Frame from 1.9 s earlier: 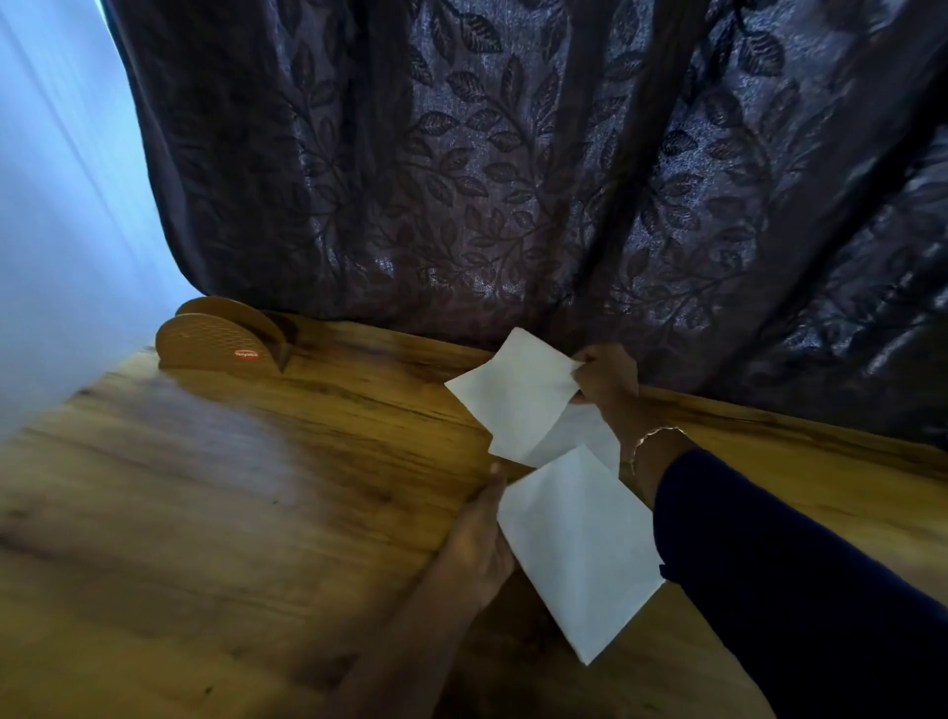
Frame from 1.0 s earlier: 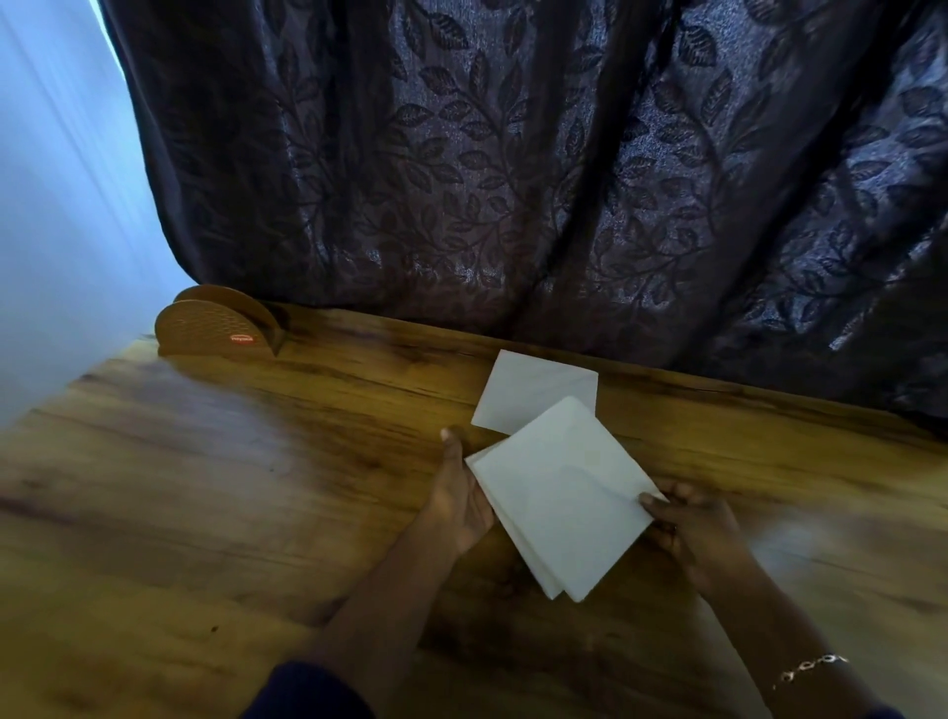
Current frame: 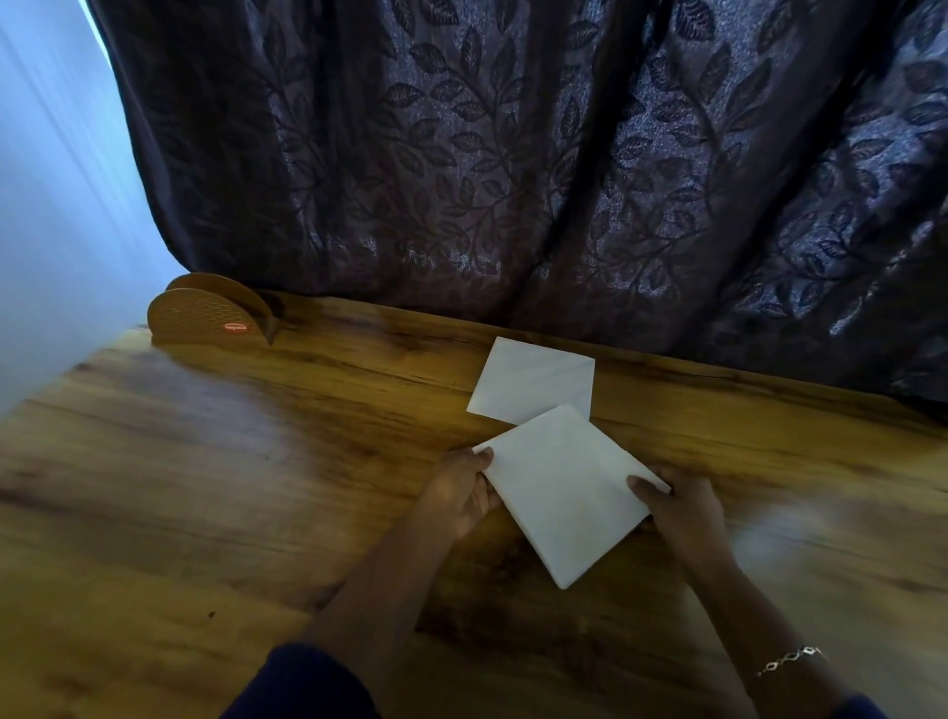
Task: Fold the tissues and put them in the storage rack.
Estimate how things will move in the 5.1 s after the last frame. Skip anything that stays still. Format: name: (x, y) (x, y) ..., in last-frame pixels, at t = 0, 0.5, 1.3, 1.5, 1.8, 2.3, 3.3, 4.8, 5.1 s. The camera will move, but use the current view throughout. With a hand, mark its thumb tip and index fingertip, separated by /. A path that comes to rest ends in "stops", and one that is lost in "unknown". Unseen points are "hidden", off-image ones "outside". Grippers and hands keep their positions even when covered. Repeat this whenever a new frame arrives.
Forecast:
stack of white tissues: (567, 491) (570, 492) (568, 492) (571, 493) (572, 495) (553, 537) (572, 491) (576, 464) (583, 479)
white tissue: (532, 379) (532, 379) (545, 365) (592, 350) (630, 368) (587, 494) hidden hidden hidden
left hand: (498, 453)/(507, 448) (503, 455)/(508, 448) (517, 463)/(507, 447) (522, 466)/(506, 448) (523, 462)/(514, 447) (463, 415)/(514, 441) (522, 468)/(513, 445) (552, 465)/(549, 448) (552, 474)/(548, 472)
right hand: (632, 475)/(639, 470) (609, 391)/(602, 405) (590, 353)/(601, 338) (632, 311)/(631, 298) (661, 326)/(658, 278) (591, 426)/(586, 415) (576, 429)/(581, 413) (632, 381)/(618, 384) (623, 382)/(618, 387)

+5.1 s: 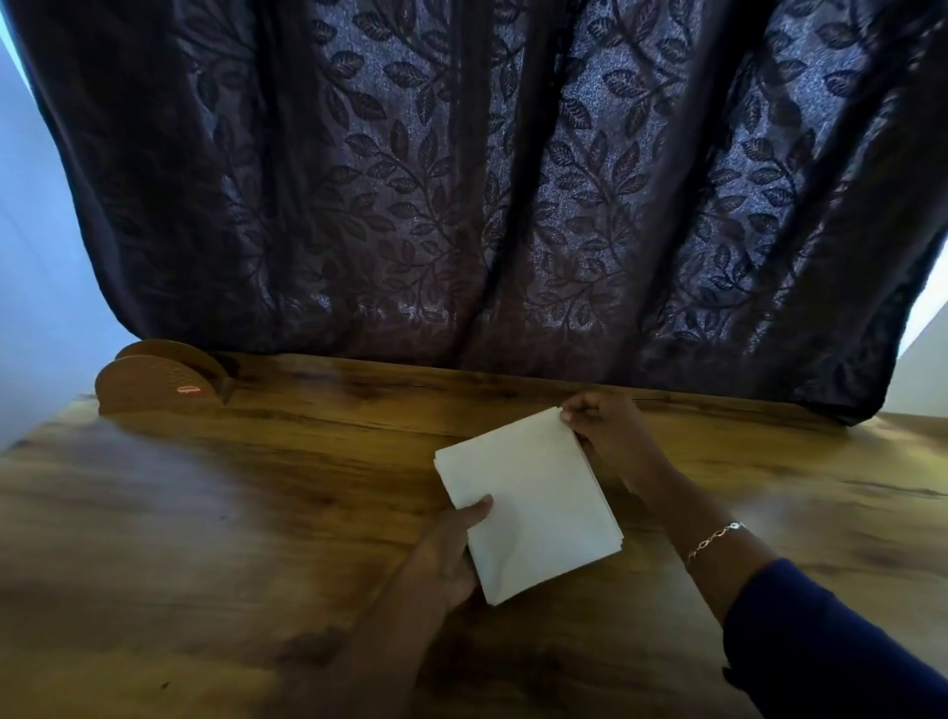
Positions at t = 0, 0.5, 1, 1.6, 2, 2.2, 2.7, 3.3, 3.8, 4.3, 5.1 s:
stack of white tissues: (530, 503) (490, 493) (484, 499) (506, 537) (442, 540) (376, 528) (196, 418) (157, 333) (152, 351) (135, 365) outside
brown semicircular tissue rack: (161, 379) (161, 379) (161, 379) (161, 379) (161, 379) (161, 379) (161, 379) (161, 379) (161, 379) (148, 386) outside
left hand: (502, 501)/(498, 500) (462, 470)/(479, 489) (444, 473)/(474, 473) (485, 537)/(418, 449) (389, 551)/(385, 538) (318, 534)/(318, 524) (125, 420)/(112, 405) (136, 389)/(75, 340) (137, 395)/(77, 354) (117, 414)/(51, 379) (100, 596)/(104, 493)
right hand: (559, 410)/(554, 415) (515, 511)/(504, 507) (500, 560)/(491, 527) (523, 500)/(513, 482) (450, 508)/(433, 484) (378, 491)/(365, 471) (237, 385)/(229, 370) (177, 310)/(183, 304) (160, 351)/(166, 329) (157, 376)/(150, 342) outside

